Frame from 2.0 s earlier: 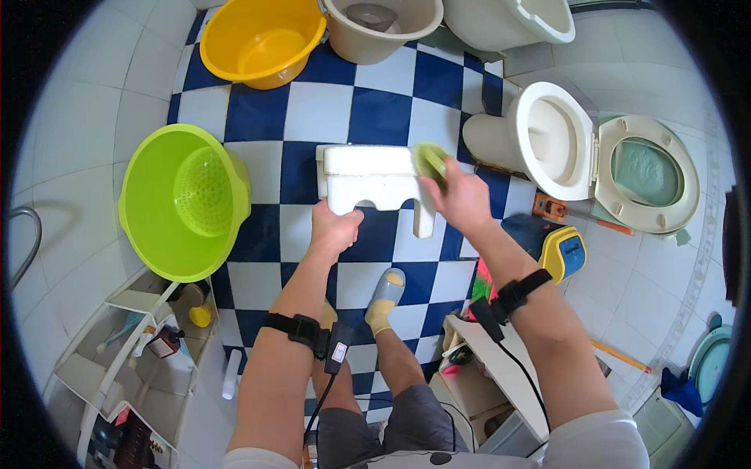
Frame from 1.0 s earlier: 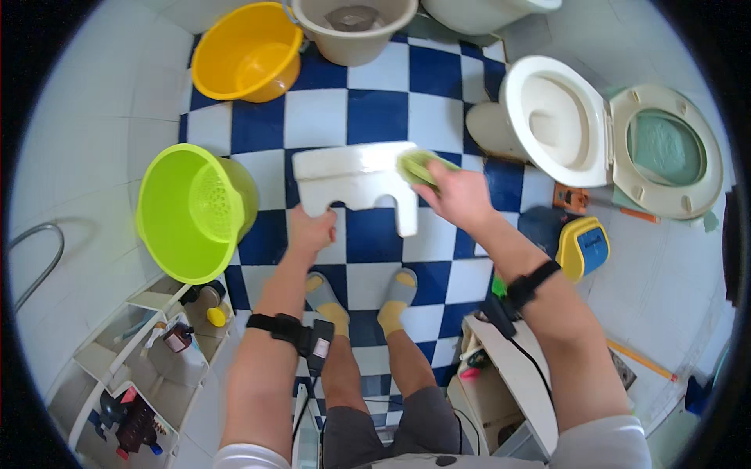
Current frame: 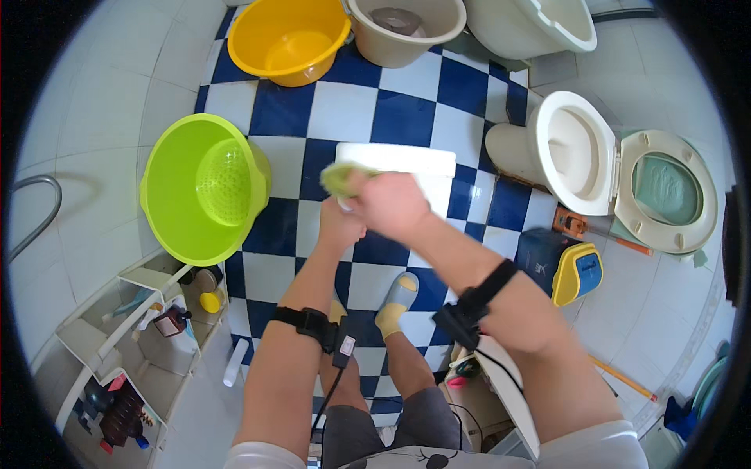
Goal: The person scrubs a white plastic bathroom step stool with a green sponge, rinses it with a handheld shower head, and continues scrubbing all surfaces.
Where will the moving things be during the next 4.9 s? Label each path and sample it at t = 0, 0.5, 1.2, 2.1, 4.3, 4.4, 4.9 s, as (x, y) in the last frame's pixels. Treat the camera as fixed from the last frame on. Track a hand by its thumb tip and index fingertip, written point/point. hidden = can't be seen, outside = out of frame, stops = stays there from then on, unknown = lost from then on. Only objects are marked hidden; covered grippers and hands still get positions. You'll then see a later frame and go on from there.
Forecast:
white plastic step stool: (399, 164) (375, 164) (387, 180) (394, 151) (392, 170) (405, 178) (402, 174)
green scrub brush: (345, 178) (413, 166) (471, 202) (437, 197) (402, 164) (481, 197) (478, 189)
left hand: (370, 207)/(367, 201) (355, 190)/(336, 182) (348, 220)/(344, 213) (348, 195)/(346, 200) (352, 209)/(345, 200) (348, 211)/(341, 200) (343, 211)/(340, 207)
right hand: (351, 203)/(358, 182) (413, 186)/(431, 172) (461, 203)/(471, 206) (428, 205)/(443, 192) (397, 180)/(407, 171) (469, 194)/(485, 190) (468, 180)/(479, 189)

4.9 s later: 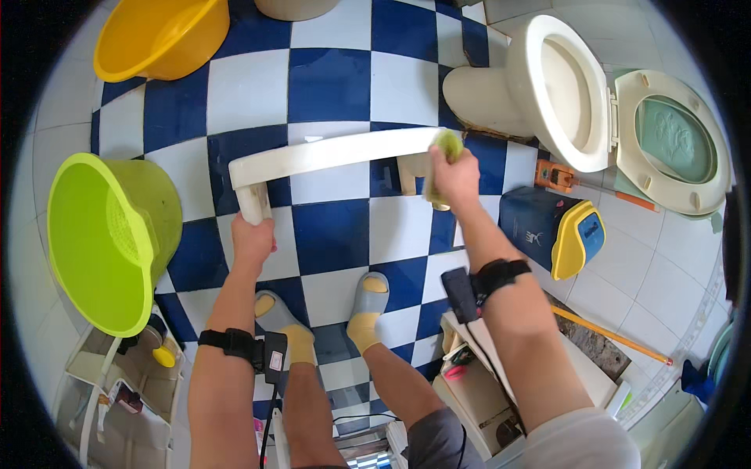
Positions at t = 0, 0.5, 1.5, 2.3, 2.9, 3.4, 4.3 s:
white plastic step stool: (337, 152) (337, 151) (333, 139) (339, 165) (335, 167) (370, 162) (378, 190)
green scrub brush: (446, 155) (443, 152) (349, 149) (448, 144) (447, 155) (448, 211) (429, 205)
left hand: (268, 221)/(265, 215) (271, 219)/(267, 214) (276, 208)/(274, 201) (265, 226)/(259, 215) (263, 229)/(259, 225) (355, 176)/(365, 134) (331, 232)/(303, 193)
right hand: (431, 145)/(447, 155) (432, 140)/(444, 147) (338, 169)/(355, 155) (426, 147)/(441, 153) (432, 161)/(445, 167) (440, 207)/(446, 212) (420, 240)/(435, 210)

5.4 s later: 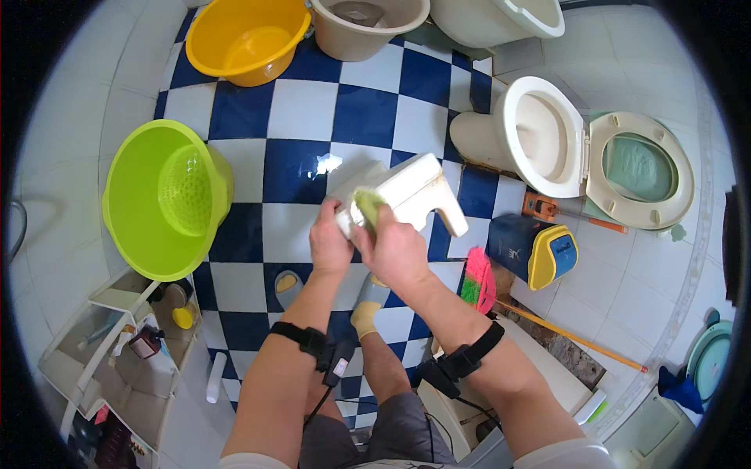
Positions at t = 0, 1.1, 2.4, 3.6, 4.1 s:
white plastic step stool: (405, 193) (411, 166) (379, 218) stops
green scrub brush: (368, 208) (386, 181) (396, 188) (386, 179) (380, 197)
left hand: (352, 224)/(340, 204) (388, 217)/(380, 149) (423, 263)/(387, 215) (402, 241)/(358, 200) (395, 244)/(351, 206)
right hand: (365, 228)/(379, 205) (382, 194)/(400, 181) (398, 199)/(414, 185) (389, 207)/(404, 192) (381, 209)/(398, 192)

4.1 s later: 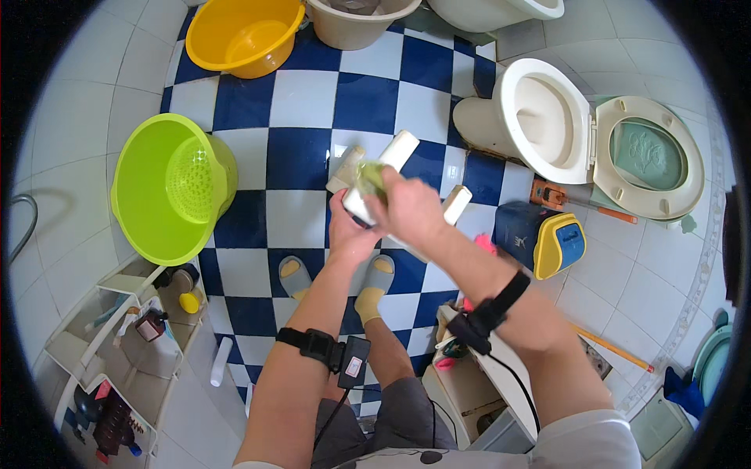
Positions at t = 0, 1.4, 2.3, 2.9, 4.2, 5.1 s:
white plastic step stool: (373, 202) (392, 216) (369, 216) (377, 209) (381, 216) (361, 222)
green scrub brush: (371, 179) (444, 225) (400, 165) (408, 124) (441, 219) (405, 224)
left hand: (389, 227)/(347, 190) (378, 236)/(334, 213) (372, 251)/(325, 228) (373, 240)/(333, 223) (356, 251)/(306, 212) (353, 267)/(339, 215)
right hand: (372, 190)/(390, 174) (438, 240)/(450, 223) (401, 184)/(412, 168) (401, 136)/(419, 129) (434, 226)/(432, 224) (398, 239)/(409, 238)

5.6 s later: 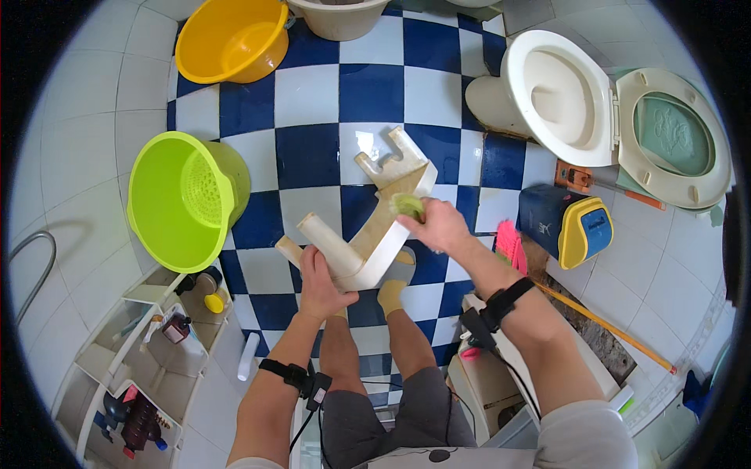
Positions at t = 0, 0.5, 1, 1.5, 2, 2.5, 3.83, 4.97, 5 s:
white plastic step stool: (366, 229) (370, 148) (365, 142) stops
green scrub brush: (408, 208) (435, 181) (400, 197) (373, 172) (358, 179) stops
left hand: (354, 289)/(326, 244) (349, 215)/(335, 201) (320, 218)/(313, 208) (243, 302)/(243, 289) (214, 354)/(209, 337) (205, 395)/(200, 384) (215, 413)/(208, 398) (313, 273)/(341, 258) (317, 279)/(346, 264)
right hand: (397, 219)/(419, 218) (427, 185)/(437, 186) (396, 205)/(404, 198) (379, 181)/(382, 172) unknown

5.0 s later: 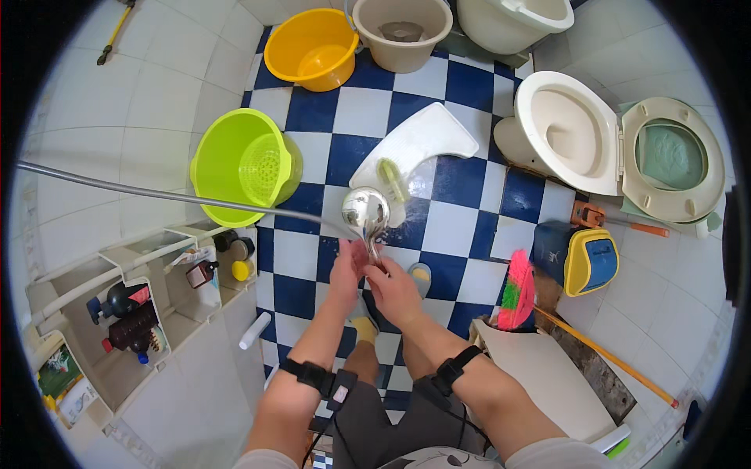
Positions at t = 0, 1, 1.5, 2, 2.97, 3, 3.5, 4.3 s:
green scrub brush: (393, 181) (393, 181) (393, 181) (393, 181) (396, 179) (398, 181) (446, 144) (382, 160)
chrome handheld shower head: (365, 212) (348, 244) (338, 245) (348, 234) (360, 218) (362, 213) (391, 215) (388, 186)
left hand: (344, 238)/(370, 235) (341, 250)/(334, 234) (334, 248)/(329, 232) (350, 243)/(339, 221) (356, 228)/(348, 206) (358, 224)/(351, 202) (387, 222)/(380, 203) (386, 191)/(378, 178)
right hand: (373, 282)/(366, 270) (366, 237)/(353, 239) (378, 208)/(371, 229) (358, 209)/(347, 236) (398, 195)/(409, 186) (397, 199)/(406, 191) (439, 157)/(447, 150) (399, 172)/(396, 156)

